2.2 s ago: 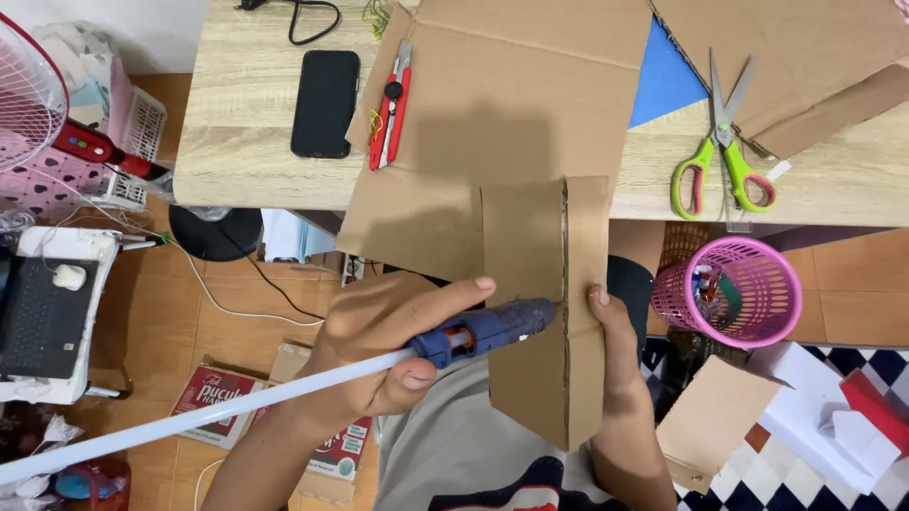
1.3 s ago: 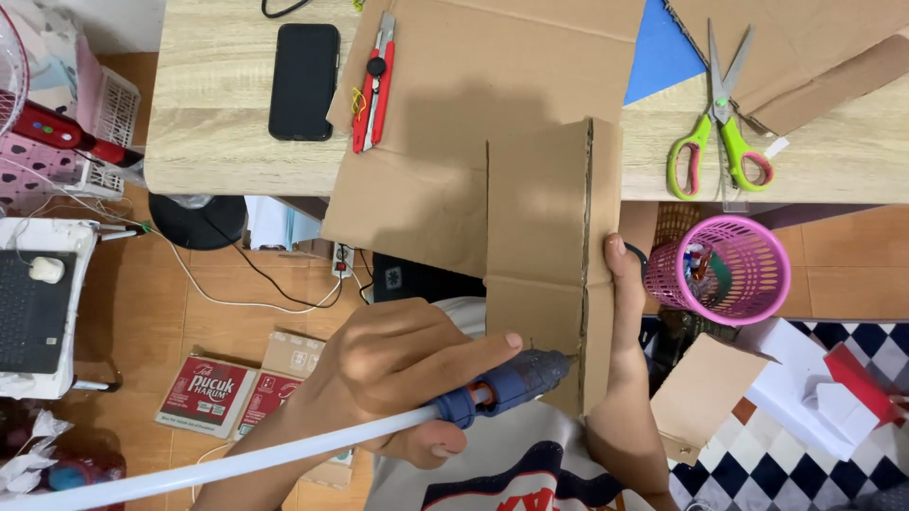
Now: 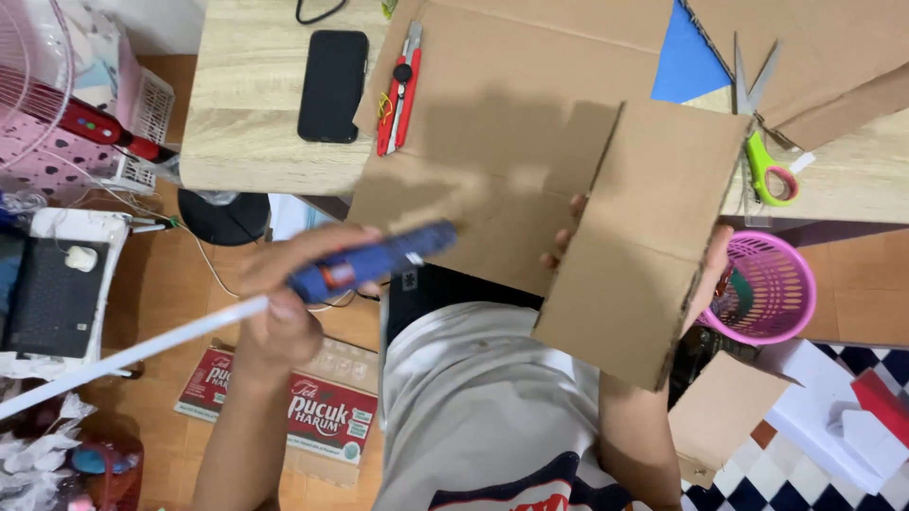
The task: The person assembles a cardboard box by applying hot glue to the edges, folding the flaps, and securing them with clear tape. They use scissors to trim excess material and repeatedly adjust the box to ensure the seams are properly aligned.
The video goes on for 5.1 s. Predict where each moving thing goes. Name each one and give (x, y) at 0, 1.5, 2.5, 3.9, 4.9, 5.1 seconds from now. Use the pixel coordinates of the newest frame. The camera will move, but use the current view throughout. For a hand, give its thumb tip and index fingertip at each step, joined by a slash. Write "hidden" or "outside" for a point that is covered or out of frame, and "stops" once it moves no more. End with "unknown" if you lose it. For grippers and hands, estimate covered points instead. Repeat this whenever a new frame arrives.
blue hot glue gun: (366, 263) (254, 94) stops
folded cardboard box: (642, 241) (528, 251) (517, 235) (554, 289) (468, 191) (463, 186)
left hand: (276, 306)/(370, 243) (504, 274)/(466, 191) (484, 258)/(445, 179) (525, 262)/(495, 189) (468, 218)/(384, 154) (473, 215)/(381, 157)
right hand: (672, 237)/(594, 209) (609, 283)/(610, 226) (588, 332)/(594, 265) (617, 297)/(627, 239) (652, 247)/(657, 191) (514, 337)/(574, 214)

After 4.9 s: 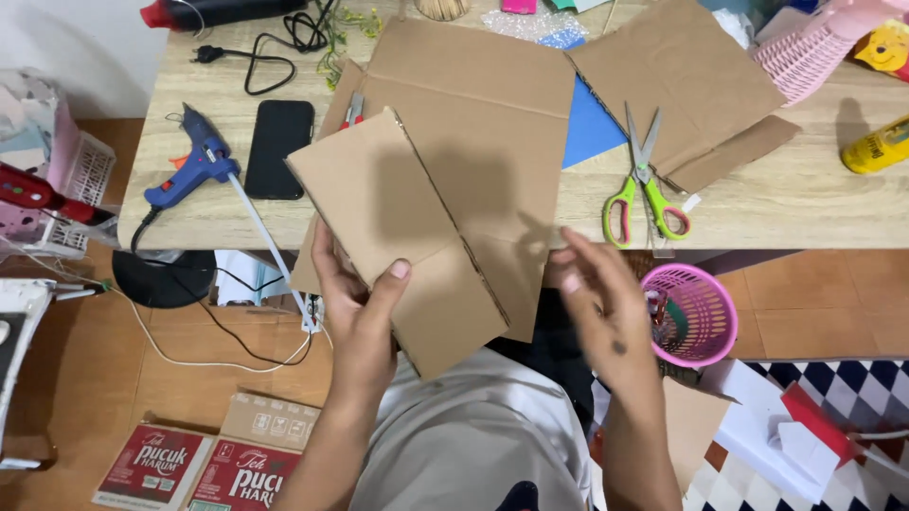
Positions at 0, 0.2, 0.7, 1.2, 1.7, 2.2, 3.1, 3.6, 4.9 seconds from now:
folded cardboard box: (401, 241) (395, 237) (406, 235) (400, 237) (421, 233) (439, 232) (379, 187) (396, 188) (330, 199)
green-handled scissors: (642, 175) (642, 175) (642, 175) (642, 175) (642, 175) (642, 175) (642, 175) (639, 170) (496, 317)
left hand: (400, 266)/(322, 212) (402, 262)/(318, 215) (437, 352)/(443, 280) (419, 347)/(466, 304) (388, 299)/(456, 271) (400, 281)/(448, 244) (434, 328)/(439, 269) (434, 313)/(439, 256) (411, 365)/(416, 293)
right hand: (566, 280)/(564, 233) (452, 374)/(498, 257) (472, 401)/(491, 275) (482, 387)/(517, 293) (499, 353)/(521, 301) (534, 334)/(526, 300) (630, 239)/(632, 224) (617, 213)/(651, 197) (481, 401)/(489, 313)

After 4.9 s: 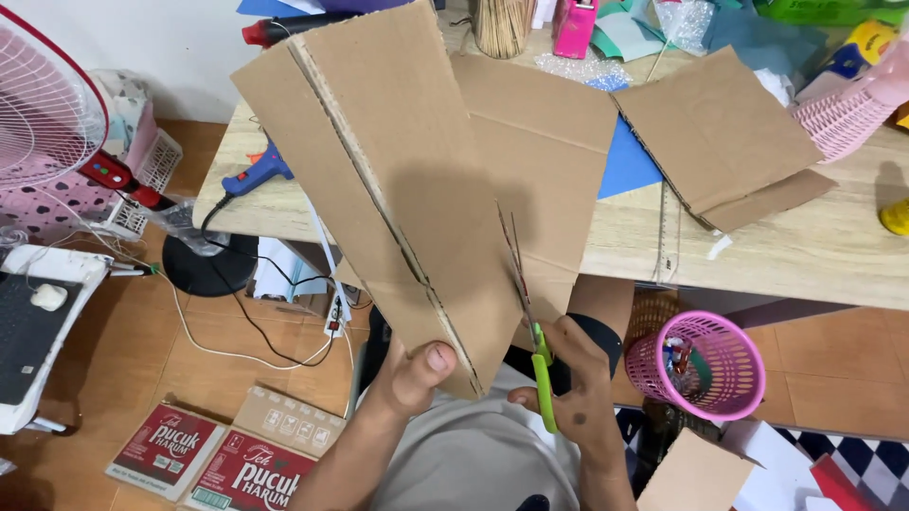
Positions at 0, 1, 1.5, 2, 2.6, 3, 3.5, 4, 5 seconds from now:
folded cardboard box: (398, 192) (406, 194) (405, 182) (416, 191) (426, 200) (430, 192) (441, 199) (445, 205) (461, 155)
green-handled scissors: (531, 319) (539, 317) (532, 331) (541, 336) (532, 318) (529, 315) (551, 336) (545, 321) (649, 196)
left hand: (450, 348)/(459, 288) (460, 340)/(478, 285) (415, 318)/(457, 270) (396, 303)/(438, 260) (459, 332)/(477, 279) (453, 318)/(428, 343) (441, 328)/(483, 343) (476, 343)/(494, 300) (467, 213)/(469, 186)
right hand: (508, 396)/(523, 317) (510, 387)/(524, 328) (521, 408)/(514, 318) (544, 406)/(530, 378) (512, 389)/(512, 341) (504, 381)/(517, 316) (574, 411)/(524, 374) (516, 390)/(522, 313) (616, 252)/(672, 209)

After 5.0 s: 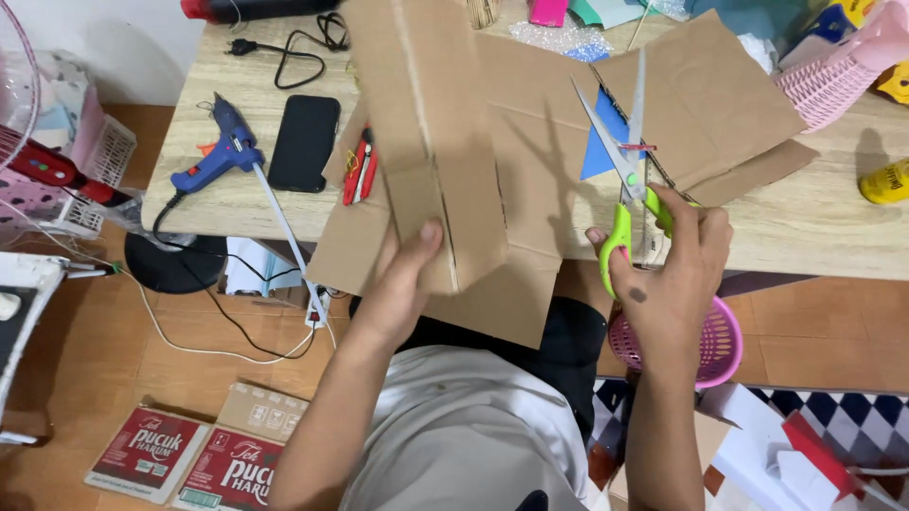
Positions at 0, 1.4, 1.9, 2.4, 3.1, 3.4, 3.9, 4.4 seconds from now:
folded cardboard box: (430, 142) (514, 138) stops
green-handled scissors: (633, 185) (560, 289) (558, 326) (547, 322) (537, 337) (545, 325) (693, 148) (678, 137)
thin cardboard scrap: (639, 148) (475, 202) (497, 267) (518, 274) (509, 295) (473, 217) (411, 40) outside
left hand: (438, 210)/(440, 176) (458, 204)/(450, 208) (495, 244)/(485, 266) (518, 283)/(519, 290) (501, 296)/(501, 301) (469, 213)/(474, 215) (401, 34)/(396, 57) (405, 37)/(404, 50)
right hand: (599, 239)/(656, 193) (570, 339)/(588, 281) (575, 372)/(576, 305) (554, 368)/(562, 299) (516, 393)/(540, 320) (524, 378)/(550, 308) (663, 209)/(716, 158) (685, 167)/(696, 153)

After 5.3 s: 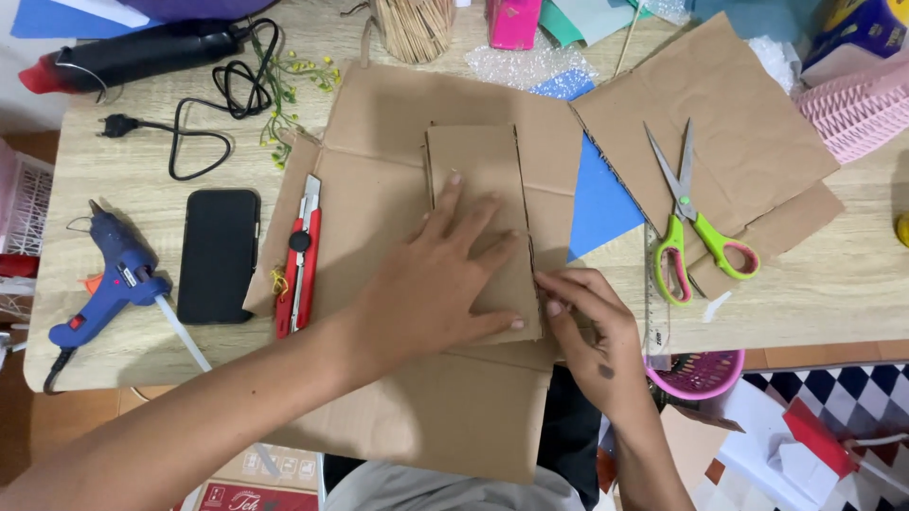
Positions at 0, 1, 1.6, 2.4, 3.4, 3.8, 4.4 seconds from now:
folded cardboard box: (480, 230) (487, 237) (490, 235) (458, 205) (505, 148) (505, 148) (518, 181)
pink tape dispenser: (514, 21) (514, 21) (514, 21) (514, 21) outside outside outside
left hand: (523, 324)/(516, 239) (526, 324)/(524, 238) (515, 295)/(526, 238) (496, 159)/(481, 99) (495, 37)/outside (505, 43)/outside (548, 191)/(546, 114)
right hand: (553, 303)/(537, 275) (559, 300)/(529, 278) (527, 322)/(510, 300) (586, 6)/(593, 57) outside outside/(539, 9) (561, 14)/(558, 13)

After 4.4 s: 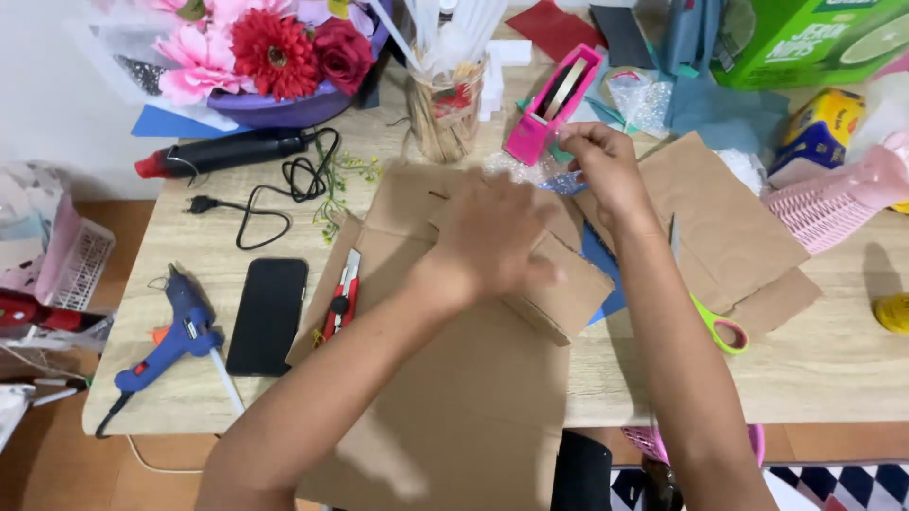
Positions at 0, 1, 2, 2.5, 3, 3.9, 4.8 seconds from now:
folded cardboard box: (528, 263) (456, 219) (456, 219) (456, 219) (473, 227) (454, 237) (452, 224)
pink tape dispenser: (554, 104) (570, 87) (524, 108) (529, 112) (537, 122) stops
strip of clear tape: hidden hidden (539, 223) (555, 265) (542, 280) (539, 279) (538, 251)
left hand: (554, 272)/(551, 210) (532, 130)/(538, 126) (528, 138)/(514, 114) (516, 139)/(513, 124) (519, 274)/(528, 190) (509, 303)/(521, 211) (513, 284)/(524, 192)
right hand: (561, 137)/(559, 135) (543, 138)/(540, 133) (541, 247)/(536, 234) (560, 297)/(561, 287) (544, 324)/(544, 305) (539, 331)/(536, 314) (534, 327)/(533, 309)

